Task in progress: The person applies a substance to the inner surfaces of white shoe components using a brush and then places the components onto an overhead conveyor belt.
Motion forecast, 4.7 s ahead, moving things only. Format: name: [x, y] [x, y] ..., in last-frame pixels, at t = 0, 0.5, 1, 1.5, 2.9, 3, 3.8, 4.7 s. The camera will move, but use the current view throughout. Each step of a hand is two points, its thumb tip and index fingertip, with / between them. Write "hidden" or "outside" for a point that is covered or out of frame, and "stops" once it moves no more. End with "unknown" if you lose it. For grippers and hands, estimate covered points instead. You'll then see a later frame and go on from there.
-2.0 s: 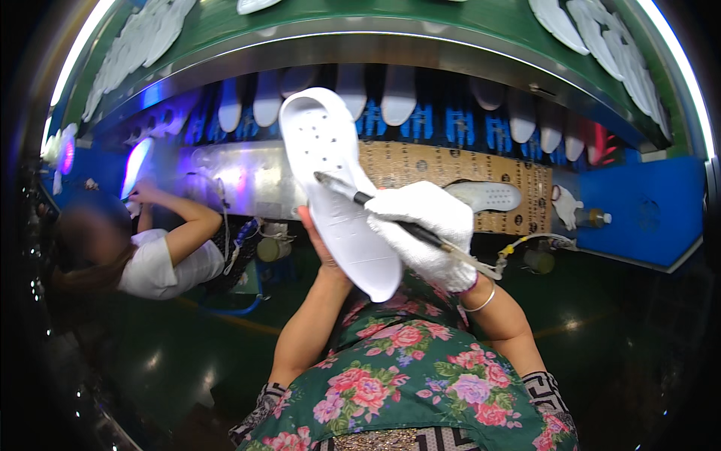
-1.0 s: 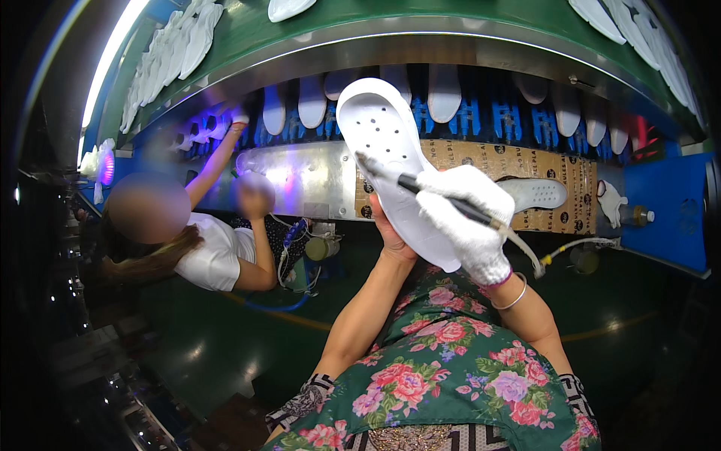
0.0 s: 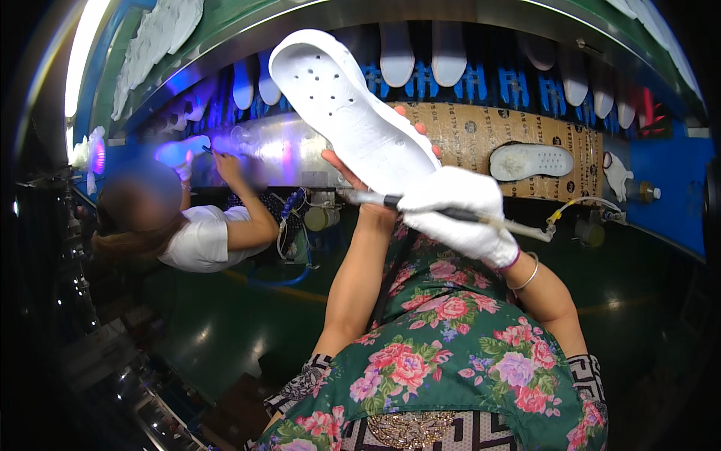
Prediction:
white shoe sole: [353, 118] [358, 124] [379, 117] [417, 124] outside stops
white shoe sole: hidden hidden hidden hidden [181, 22] [181, 22] [197, 19] [382, 227]
black-handled glue brush with tube: [415, 205] [415, 232] [410, 236] [406, 228] [430, 156] [432, 159] [451, 174] [409, 171]
left hand: [314, 157]/[400, 111] [306, 153]/[389, 111] [310, 129]/[405, 105] [325, 128]/[416, 117] [209, 36]/[267, 2] [214, 31]/[274, 4] [199, 43]/[192, 41] [331, 160]/[359, 150]
right hand: [413, 217]/[408, 200] [410, 238]/[401, 231] [406, 248]/[400, 237] [402, 245]/[390, 236] [437, 158]/[433, 147] [436, 160]/[432, 149] [452, 169]/[449, 162] [414, 179]/[405, 162]

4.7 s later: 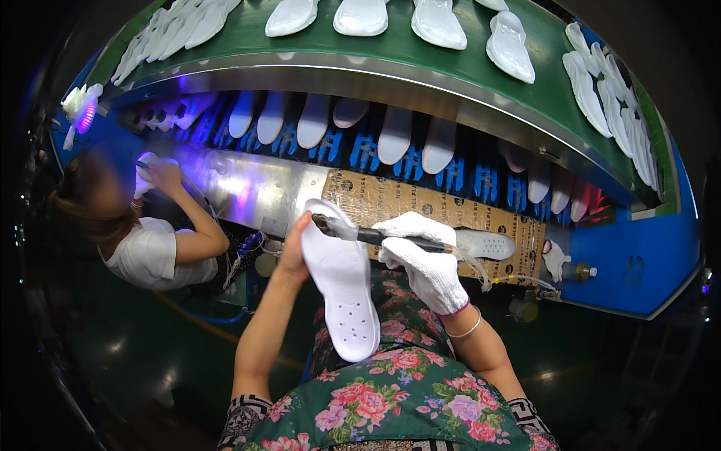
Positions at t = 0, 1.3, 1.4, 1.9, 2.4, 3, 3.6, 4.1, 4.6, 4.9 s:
white shoe sole: [341, 282] [337, 236] [332, 236] [307, 218] [281, 204] [288, 185] [341, 194] [344, 207] [334, 207] [344, 233]
black-handled glue brush with tube: [385, 238] [355, 247] [369, 229] [344, 259] [340, 273] [336, 285] [335, 269] [334, 268] [379, 220] [379, 235]
left hand: [306, 212]/[331, 210] [293, 223]/[350, 211] [287, 224]/[344, 211] [261, 215]/[338, 199] [238, 214]/[318, 188] [238, 181]/[322, 170] [309, 163]/[358, 176] [349, 171]/[358, 194] [312, 193]/[350, 195] [339, 236]/[361, 234]
right hand: [389, 245]/[383, 230] [354, 258]/[347, 243] [364, 240]/[360, 224] [342, 274]/[331, 259] [338, 284]/[331, 271] [332, 291]/[325, 281] [331, 283]/[318, 271] [332, 279]/[321, 269] [372, 221]/[369, 212] [372, 242]/[367, 229]

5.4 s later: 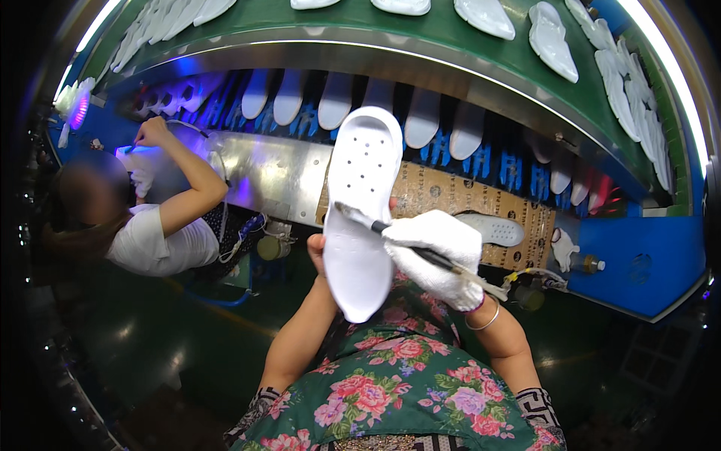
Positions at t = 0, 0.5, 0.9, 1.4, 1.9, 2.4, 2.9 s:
white shoe sole: [360, 212] [383, 217] [372, 204] [350, 178] [338, 156] [336, 159] [355, 148]
black-handled glue brush with tube: [400, 238] [402, 206] [377, 219] [391, 214] [361, 260] [363, 244] [347, 271]
left hand: [314, 236]/[370, 192] [348, 236]/[396, 210] [336, 222]/[393, 193] [302, 197]/[373, 162] [287, 180]/[376, 153] [276, 153]/[371, 140] [301, 125]/[382, 136]
right hand: [394, 249]/[392, 235] [396, 229]/[387, 193] [378, 236]/[372, 209] [383, 227]/[387, 208] [361, 272]/[352, 261] [362, 255]/[357, 243] [346, 282]/[331, 272]

